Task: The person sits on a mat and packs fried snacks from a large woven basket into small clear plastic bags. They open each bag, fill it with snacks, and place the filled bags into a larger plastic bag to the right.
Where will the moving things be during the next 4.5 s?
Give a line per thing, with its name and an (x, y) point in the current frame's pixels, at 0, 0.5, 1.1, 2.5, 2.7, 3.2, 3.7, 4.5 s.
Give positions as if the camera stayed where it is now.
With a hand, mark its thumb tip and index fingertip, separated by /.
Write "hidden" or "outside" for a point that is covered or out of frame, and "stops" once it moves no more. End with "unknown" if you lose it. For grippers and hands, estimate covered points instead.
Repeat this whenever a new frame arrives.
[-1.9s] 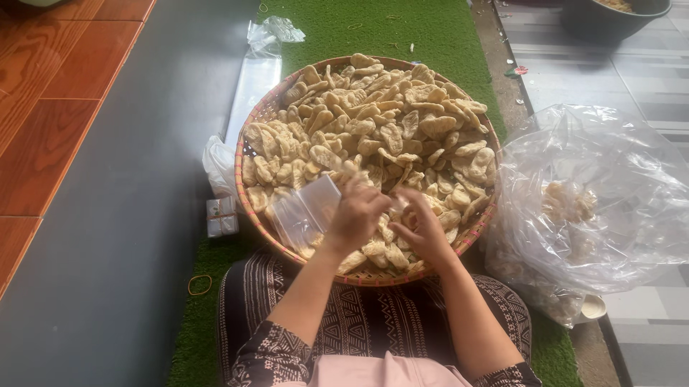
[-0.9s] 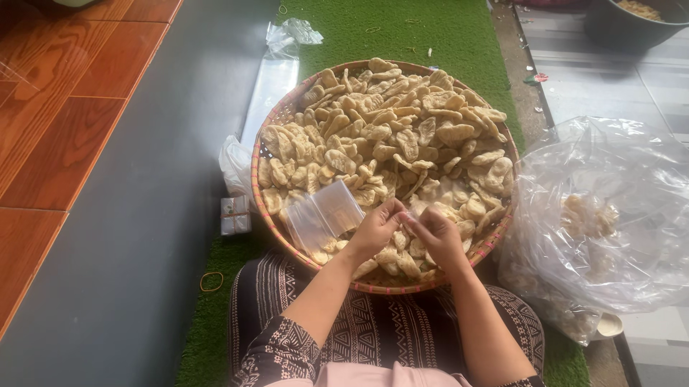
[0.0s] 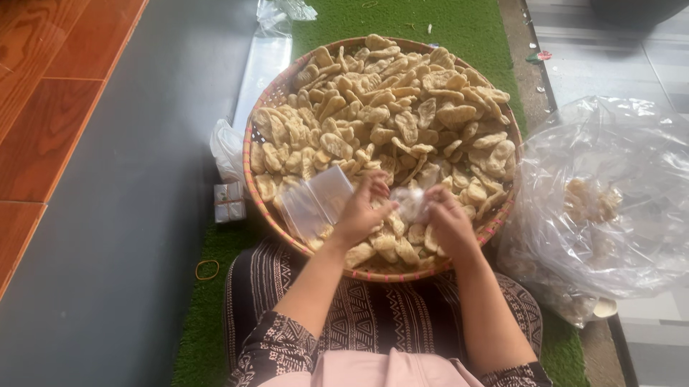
small clear plastic bag: (412, 200) (434, 189) (438, 180) (329, 162) (331, 163) (332, 162) (371, 178) (397, 191)
stack of clear plastic bags: (317, 202) (334, 203) (286, 151) (271, 158) stops
left hand: (396, 202)/(388, 178) (328, 184)/(331, 173) (281, 135)/(266, 111) (317, 167)/(325, 153) (319, 168)/(326, 154) (325, 167)/(330, 153) (373, 185)/(383, 173) (390, 213)/(391, 199)
right hand: (425, 208)/(422, 201) (448, 194)/(446, 184) (447, 187)/(453, 175) (381, 190)/(375, 174) (369, 209)/(373, 197) (384, 190)/(387, 185) (380, 195)/(389, 191) (393, 195)/(387, 188)

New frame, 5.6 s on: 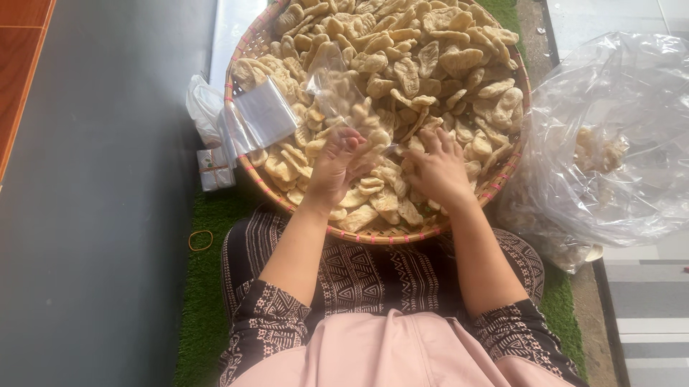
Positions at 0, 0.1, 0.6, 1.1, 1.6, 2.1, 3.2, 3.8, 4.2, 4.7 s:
small clear plastic bag: (342, 99) (343, 98) (352, 100) (359, 102) (366, 104) (371, 109) (401, 131) (373, 118) (415, 155) (410, 167)
handful of fried snacks: hidden hidden hidden hidden hidden hidden hidden (446, 130) (458, 151) (430, 164)
left hand: (355, 142)/(359, 143) (360, 144)/(359, 137) (370, 160)/(356, 118) (360, 148)/(365, 122) (361, 150)/(372, 129) (376, 152)/(366, 128) (388, 168)/(391, 153) (383, 163)/(379, 129) (390, 177)/(396, 146) (398, 189)/(401, 141)
right hand: (409, 166)/(408, 157) (410, 164)/(409, 158) (433, 146)/(444, 134) (439, 140)/(444, 125) (436, 150)/(428, 149) (396, 168)/(392, 166) (391, 163)/(392, 158) (446, 137)/(446, 122) (446, 151)/(454, 151) (421, 177)/(428, 140)

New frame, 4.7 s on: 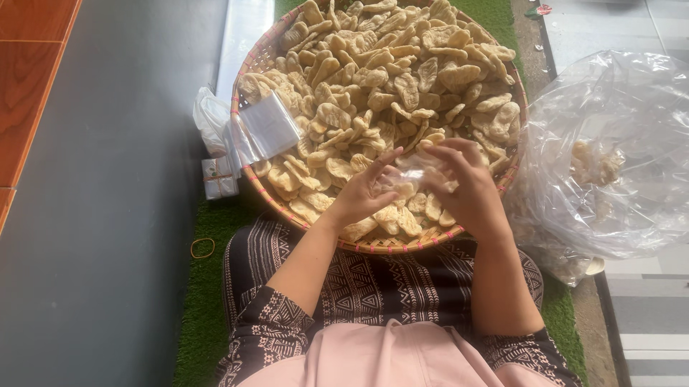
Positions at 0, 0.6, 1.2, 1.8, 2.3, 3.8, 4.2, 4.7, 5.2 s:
small clear plastic bag: (409, 175) (427, 169) (394, 185) (403, 173) (356, 167) (382, 200) (376, 190) (381, 186) (375, 188)
handful of fried snacks: (428, 172) (408, 179) (399, 182) (391, 185) (340, 154) hidden hidden hidden hidden
left hand: (398, 196)/(400, 150) (395, 185)/(400, 167) (403, 192)/(406, 170) (412, 189)/(391, 154) (356, 160)/(375, 158) (386, 195)/(388, 175) (373, 187)/(373, 171) (386, 188)/(373, 179) (372, 180)/(368, 176)
right hand: (419, 185)/(426, 149) (437, 192)/(464, 139) (395, 201)/(429, 130) (429, 154)/(418, 150) (370, 194)/(363, 189) (384, 183)/(378, 181) (377, 188)/(373, 170) (388, 181)/(384, 173) (378, 187)/(380, 177)

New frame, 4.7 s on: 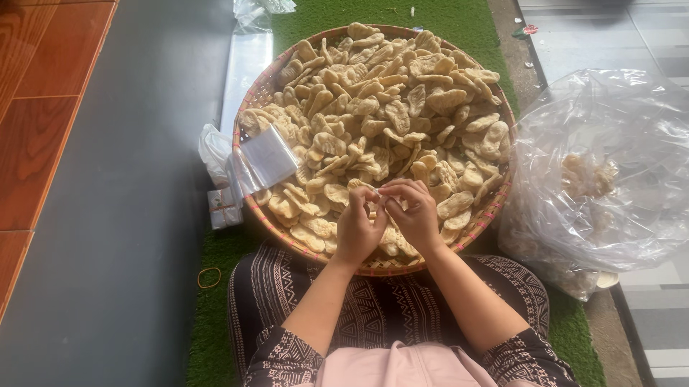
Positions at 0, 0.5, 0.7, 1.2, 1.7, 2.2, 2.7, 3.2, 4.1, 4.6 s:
small clear plastic bag: (379, 204) (373, 206) (375, 207) (365, 205) (579, 158) hidden hidden hidden hidden hidden
small clear plastic bag: hidden hidden hidden hidden hidden hidden (289, 137) (406, 189) (477, 142) (411, 168)
small clear plastic bag: hidden hidden hidden hidden hidden hidden (280, 132) (368, 185) (281, 133) (284, 138)
left hand: (384, 206)/(371, 198) (370, 199)/(366, 195) (374, 201)/(371, 199) (358, 194)/(359, 200) (276, 173)/(255, 161) (277, 155)/(278, 153) (279, 144)/(281, 139) (348, 174)/(355, 169) (288, 156)/(257, 139) (392, 188)/(396, 187)
right hand: (386, 199)/(381, 192) (376, 205)/(377, 196) (381, 201)/(377, 191) (370, 210)/(375, 202) (587, 155)/(583, 155) (555, 164)/(601, 136) (477, 175)/(485, 149) (444, 172)/(430, 177) (507, 162)/(503, 140) (430, 181)/(416, 170)

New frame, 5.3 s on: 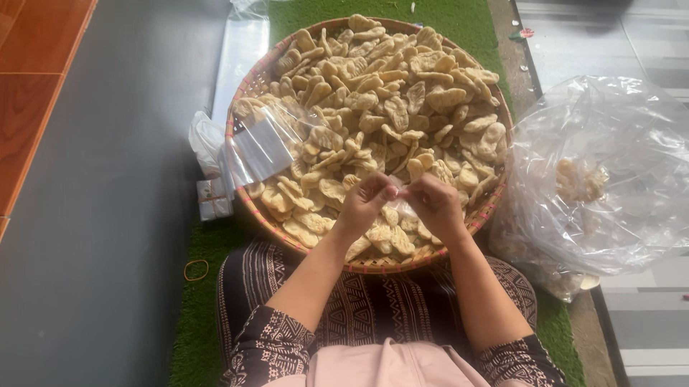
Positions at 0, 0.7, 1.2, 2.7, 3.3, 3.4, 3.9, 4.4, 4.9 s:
small clear plastic bag: (401, 204) (387, 192) (351, 167) (376, 180) (379, 184) (376, 186) (392, 197) (407, 188) (403, 208)
handful of fried snacks: hidden hidden hidden (406, 182) (381, 194) (380, 202) (385, 210) hidden hidden
left hand: (392, 189)/(394, 189) (384, 185)/(375, 170) (343, 172)/(343, 155) (367, 181)/(377, 166) (366, 178)/(382, 170) (367, 179)/(381, 171) (398, 214)/(400, 183) (398, 215)/(392, 219) (403, 231)/(401, 218)
right hand: (403, 194)/(409, 195) (395, 207)/(401, 191) (412, 216)/(418, 207) (409, 187)/(416, 177) (372, 208)/(375, 187) (372, 215)/(377, 181) (405, 209)/(390, 196) (477, 161)/(474, 153) (422, 181)/(409, 188)

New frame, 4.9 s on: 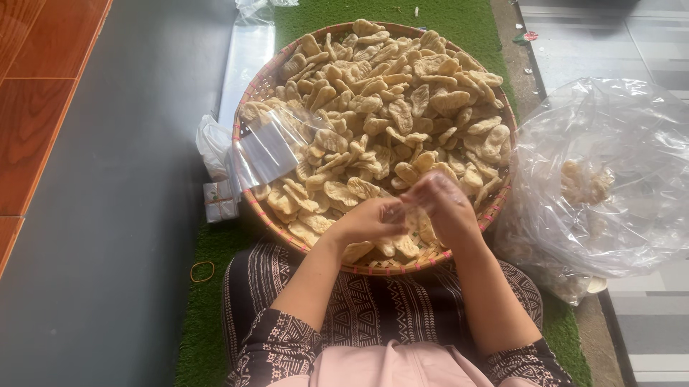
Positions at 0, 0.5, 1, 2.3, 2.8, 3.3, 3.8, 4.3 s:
small clear plastic bag: (407, 210) (409, 216) (346, 165) (387, 204) (390, 206) (396, 203) (391, 200) (396, 196)
left hand: (407, 232)/(405, 220) (385, 189)/(410, 205) (358, 168)/(371, 173) (386, 201)/(390, 185) (394, 206)/(396, 181) (389, 202)/(395, 182) (392, 194)/(385, 174) (391, 192)/(390, 184)
right hand: (426, 183)/(413, 190) (395, 205)/(393, 204) (366, 220)/(363, 215) (393, 192)/(397, 191) (394, 193)/(385, 189) (393, 200)/(388, 192) (391, 193)/(395, 187) (401, 190)/(401, 173)

